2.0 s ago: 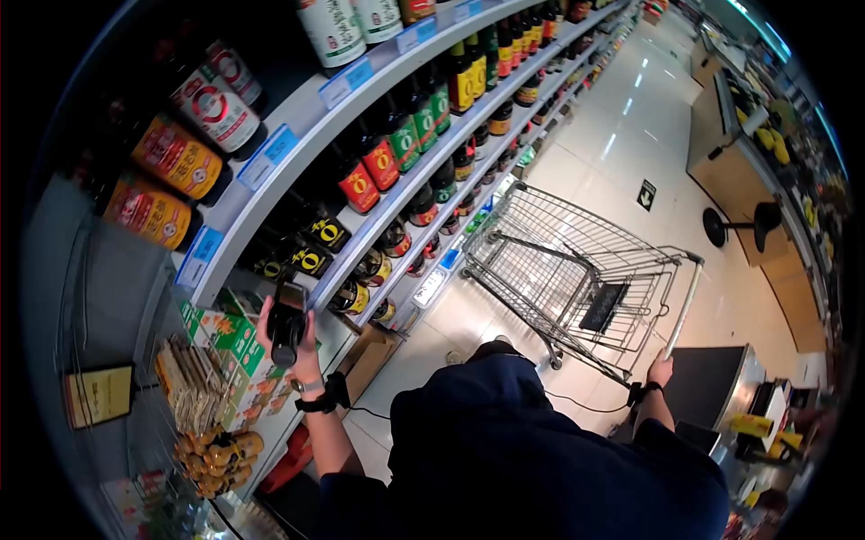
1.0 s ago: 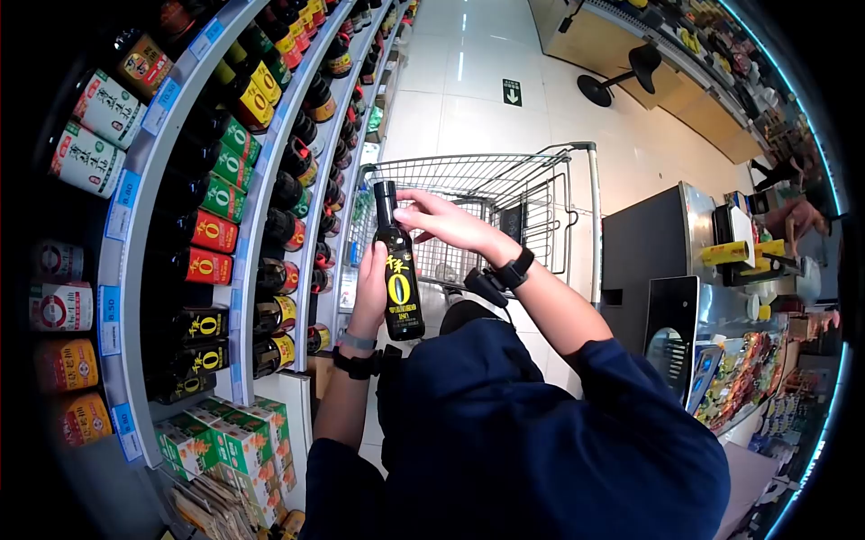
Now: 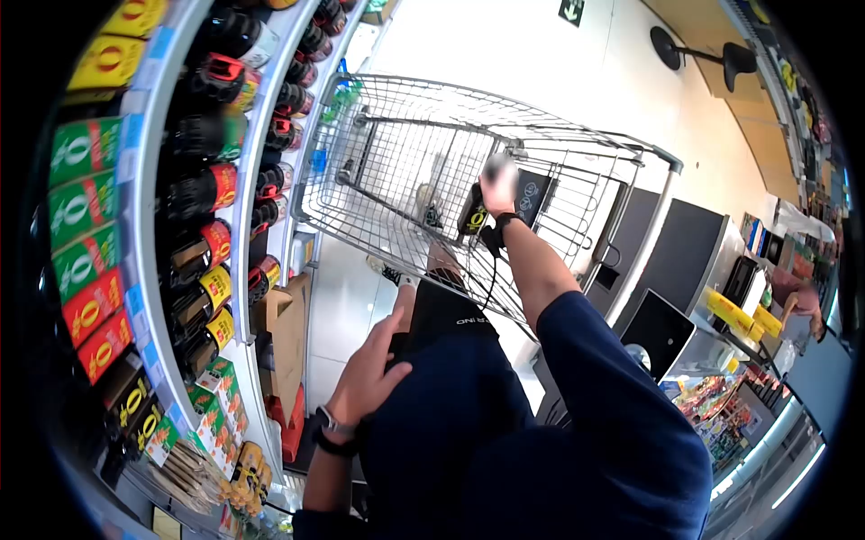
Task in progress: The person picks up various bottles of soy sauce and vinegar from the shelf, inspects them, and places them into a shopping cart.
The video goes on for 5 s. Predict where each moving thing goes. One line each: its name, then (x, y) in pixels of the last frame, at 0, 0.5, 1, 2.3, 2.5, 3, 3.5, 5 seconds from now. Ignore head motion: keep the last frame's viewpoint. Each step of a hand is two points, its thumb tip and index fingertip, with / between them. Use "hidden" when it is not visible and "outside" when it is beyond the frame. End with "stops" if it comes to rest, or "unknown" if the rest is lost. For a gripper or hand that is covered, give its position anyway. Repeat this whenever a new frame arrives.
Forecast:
black-label soy sauce bottle: (476, 209) (472, 217) (473, 222) (474, 232) stops
black-label soy sauce bottle: (145, 424) (145, 424) (145, 424) (142, 451) (164, 487) (239, 489) (304, 386) (456, 218)
left hand: (415, 363)/(398, 307) (389, 341)/(362, 311) (371, 366)/(357, 343) (141, 469)/(133, 465) (168, 496)/(149, 502) (217, 479)/(208, 469) (333, 405)/(317, 364) (367, 330)/(355, 305)
right hand: (477, 169)/(495, 162) (473, 189)/(490, 189) (486, 185)/(489, 181) (366, 271)/(361, 241) (273, 348)/(255, 314) (206, 505)/(191, 476) (261, 356)/(305, 341) (465, 178)/(473, 172)

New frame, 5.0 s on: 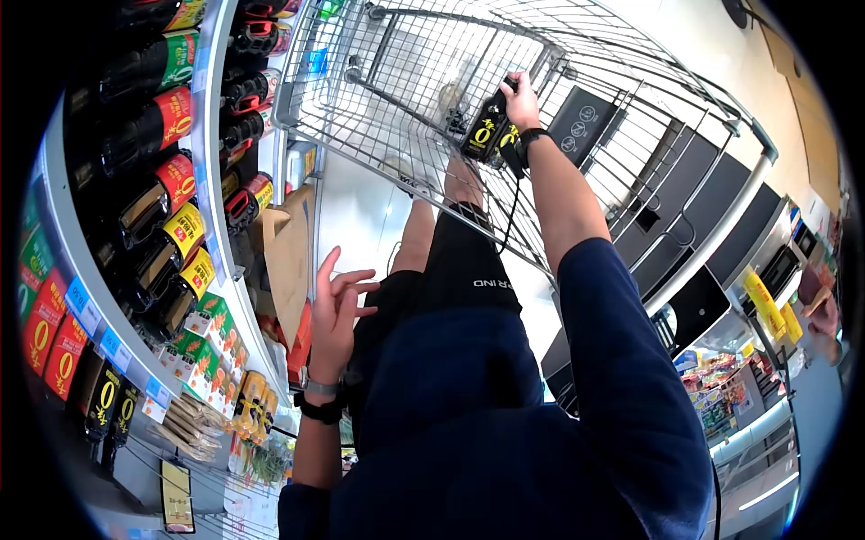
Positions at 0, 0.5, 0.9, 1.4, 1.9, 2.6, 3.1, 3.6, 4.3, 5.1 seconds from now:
black-label soy sauce bottle: (103, 398) (103, 398) (103, 398) (103, 398) (108, 455) (191, 514) (198, 463) (217, 365) (464, 82) (466, 111)
left hand: (352, 283)/(339, 246) (362, 296)/(346, 261) (262, 324)/(244, 299) (96, 448)/(87, 457) (127, 501)/(120, 507) (201, 535)/(178, 532) (261, 420)/(211, 383) (258, 404)/(251, 368) (296, 283)/(293, 248) (300, 283)/(307, 257)
right hand: (500, 78)/(511, 72) (502, 85)/(508, 73) (501, 92)/(497, 112) (506, 99)/(494, 92) outside/(205, 534) outside unknown

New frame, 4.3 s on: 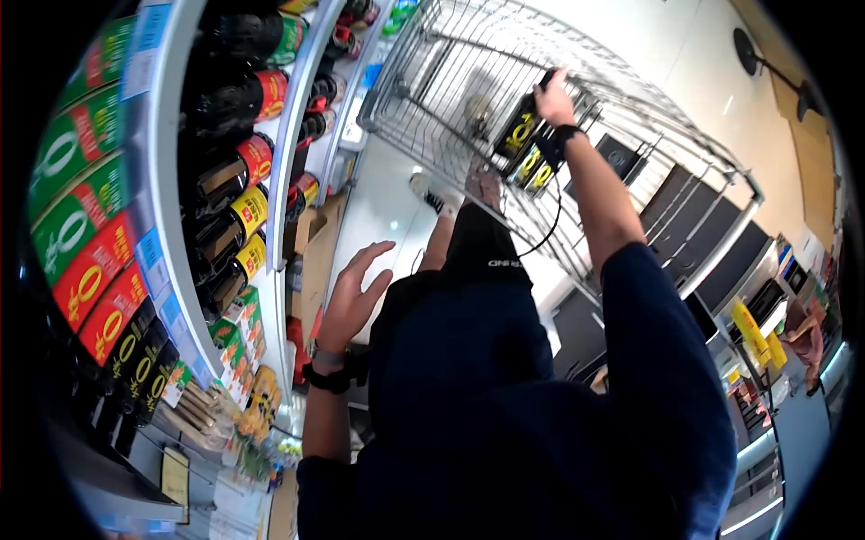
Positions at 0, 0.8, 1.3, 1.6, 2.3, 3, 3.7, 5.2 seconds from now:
black-label soy sauce bottle: (522, 126) (511, 146) stops
red-label soy sauce bottle: (110, 317) (110, 317) (110, 317) (110, 317) (106, 332) (271, 511) (316, 419) (494, 130)
left hand: (394, 274)/(391, 244) (385, 276)/(389, 254) (386, 300)/(385, 275) (263, 325)/(239, 306) (76, 394)/(69, 376) (271, 522)/(236, 521) (327, 422)/(316, 389) (352, 306)/(363, 276)
right hand: (534, 80)/(555, 69) (526, 108)/(539, 100) (535, 126)/(546, 111) (559, 137)/(553, 133) (613, 154)/(605, 130) outside (221, 472)/(217, 429) (500, 95)/(517, 94)

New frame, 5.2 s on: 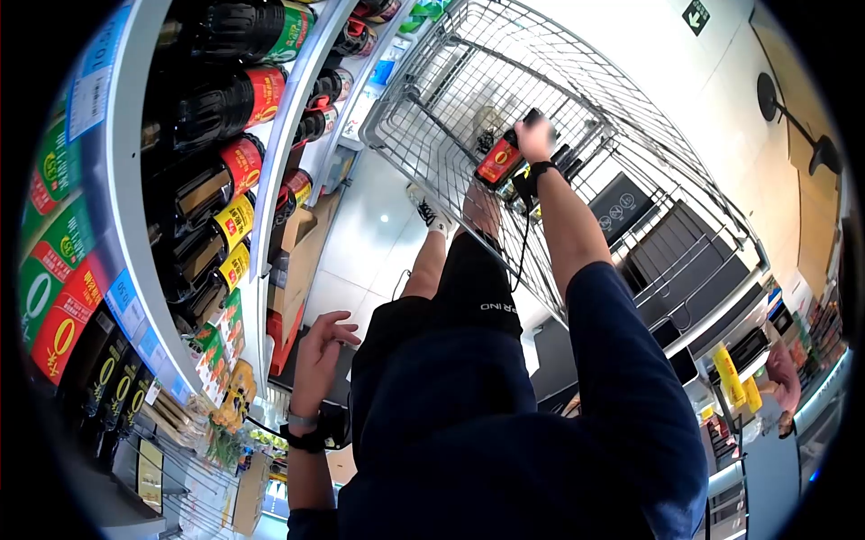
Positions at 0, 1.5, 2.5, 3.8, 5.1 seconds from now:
wire shopping cart: (547, 148) (547, 148) (622, 124) (651, 68) (651, 68)
red-label soy sauce bottle: (503, 155) (559, 81) stops
red-label soy sauce bottle: (62, 331) (62, 331) (62, 331) (62, 359) (172, 489)
left hand: (335, 342)/(349, 312) (299, 355)/(300, 330) (346, 363)/(347, 333) unknown
right hand: (515, 117)/(533, 118) (565, 165)/(564, 143) (592, 211)/(598, 207) (584, 88)/(581, 76) unknown

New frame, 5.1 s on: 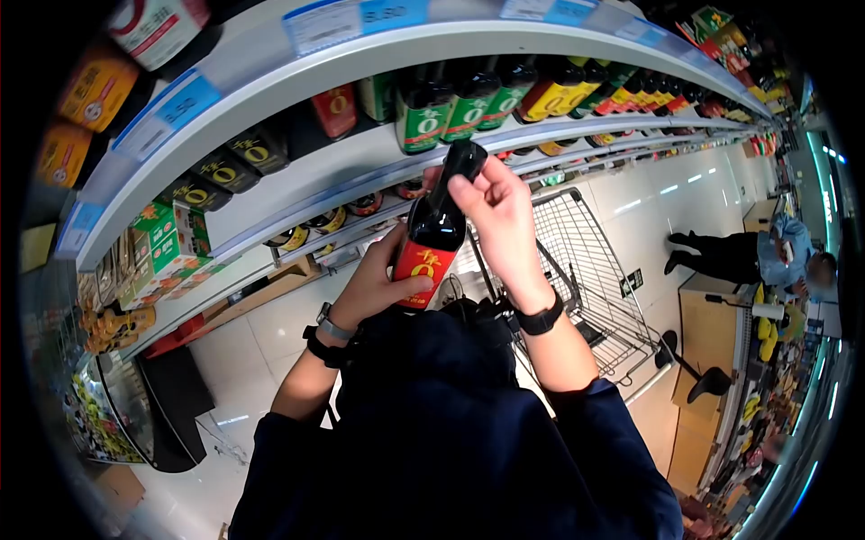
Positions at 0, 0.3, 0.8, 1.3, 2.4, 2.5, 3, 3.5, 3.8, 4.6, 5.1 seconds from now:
red-label soy sauce bottle: (432, 243) (492, 233) (549, 232) (543, 259) (510, 277) (515, 274) (523, 273) stops
left hand: (433, 279)/(425, 219) (480, 251)/(476, 216) (525, 261)/(520, 225) (507, 292)/(502, 270) (487, 301)/(486, 286) (490, 300)/(489, 286) (491, 293)/(491, 275) (431, 307)/(432, 282) (429, 307)/(427, 282) (426, 273)/(425, 247) (414, 178)/(417, 148)
right hand: (449, 178)/(444, 165) (529, 157)/(513, 161) (572, 187)/(564, 190) (565, 241)/(564, 249) (529, 268)/(529, 275) (532, 266)/(531, 274) (634, 227)/(636, 210) (762, 306)/(807, 297) (766, 333)/(817, 322) (771, 338)/(826, 325) (773, 337)/(828, 317)

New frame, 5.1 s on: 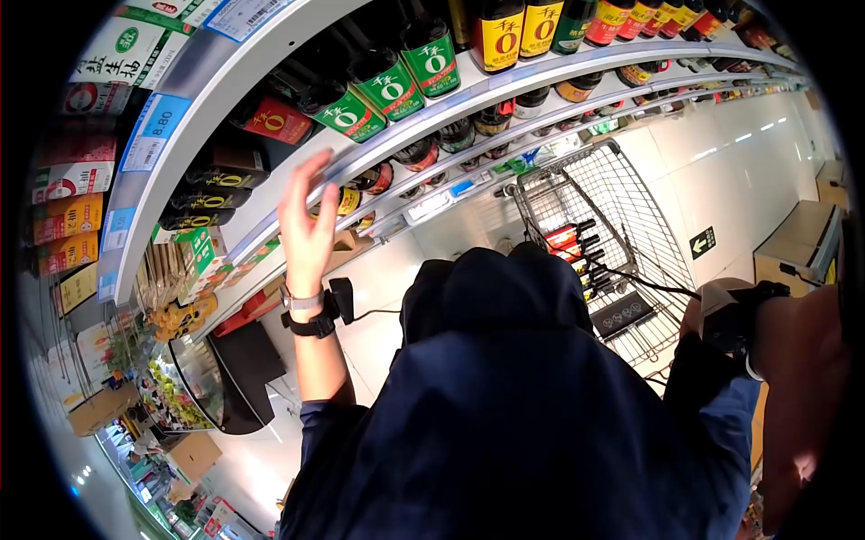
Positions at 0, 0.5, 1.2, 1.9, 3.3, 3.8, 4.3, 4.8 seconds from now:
green-label soy sauce bottle: (342, 111) (342, 109) (389, 204) (583, 200) (560, 216) (551, 225) (556, 220) (556, 220)
left hand: (333, 181)/(328, 151) (342, 107)/(315, 108) (402, 190)/(361, 151) (555, 216)/(568, 197) (480, 244)/(471, 218) (457, 279)/(443, 251) (428, 270)/(433, 246) (360, 94)/(312, 59)

